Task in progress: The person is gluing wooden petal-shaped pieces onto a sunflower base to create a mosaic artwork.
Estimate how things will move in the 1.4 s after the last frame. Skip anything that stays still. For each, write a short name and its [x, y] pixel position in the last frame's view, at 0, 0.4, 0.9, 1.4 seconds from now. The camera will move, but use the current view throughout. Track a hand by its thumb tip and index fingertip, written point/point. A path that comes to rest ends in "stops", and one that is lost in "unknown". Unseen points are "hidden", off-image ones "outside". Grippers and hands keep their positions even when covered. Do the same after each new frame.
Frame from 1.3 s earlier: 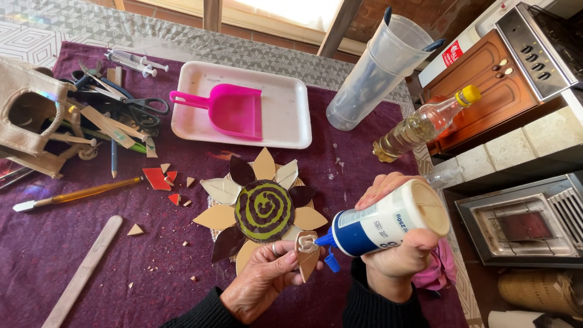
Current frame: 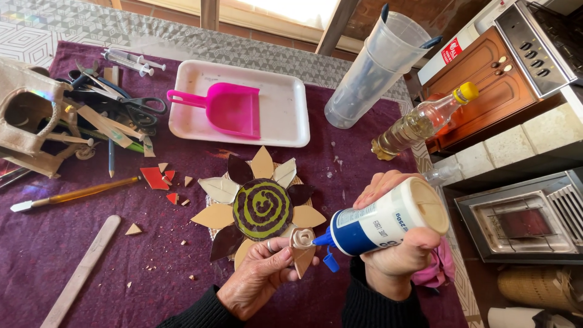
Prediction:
white glue bottle with blue nozzle: [386, 220] [387, 208] [373, 183] [389, 196]
right hand: [435, 243]/[383, 195] [456, 215]/[387, 187] [418, 151]/[382, 159] [447, 166]/[389, 168]

